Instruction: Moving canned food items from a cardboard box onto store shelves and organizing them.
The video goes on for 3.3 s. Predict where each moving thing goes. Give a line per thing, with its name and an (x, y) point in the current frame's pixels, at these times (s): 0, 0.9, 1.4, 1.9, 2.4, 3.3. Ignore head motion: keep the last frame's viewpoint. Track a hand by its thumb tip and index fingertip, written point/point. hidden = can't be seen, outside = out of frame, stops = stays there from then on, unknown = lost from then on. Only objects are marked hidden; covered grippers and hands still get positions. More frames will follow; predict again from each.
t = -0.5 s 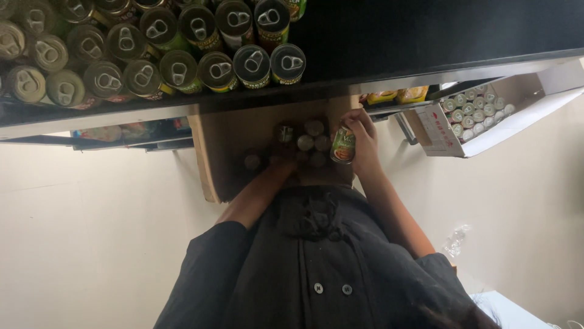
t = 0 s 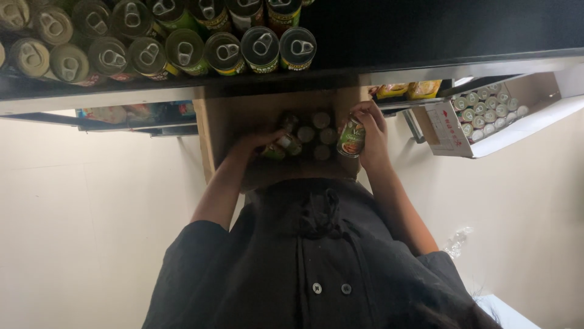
green-labeled food can: (351, 138) (312, 140) (326, 3) (380, 23) (378, 33) (376, 23)
green-labeled food can: (281, 147) (283, 153) (298, 143) (331, 37) (330, 40) (330, 44)
left hand: (291, 132)/(286, 132) (314, 157)/(284, 128) (314, 126)/(291, 116) outside (349, 56)/(339, 7) (349, 53)/(347, 21)
right hand: (359, 112)/(357, 112) (322, 161)/(320, 117) (326, 17)/outside outside outside (359, 29)/outside

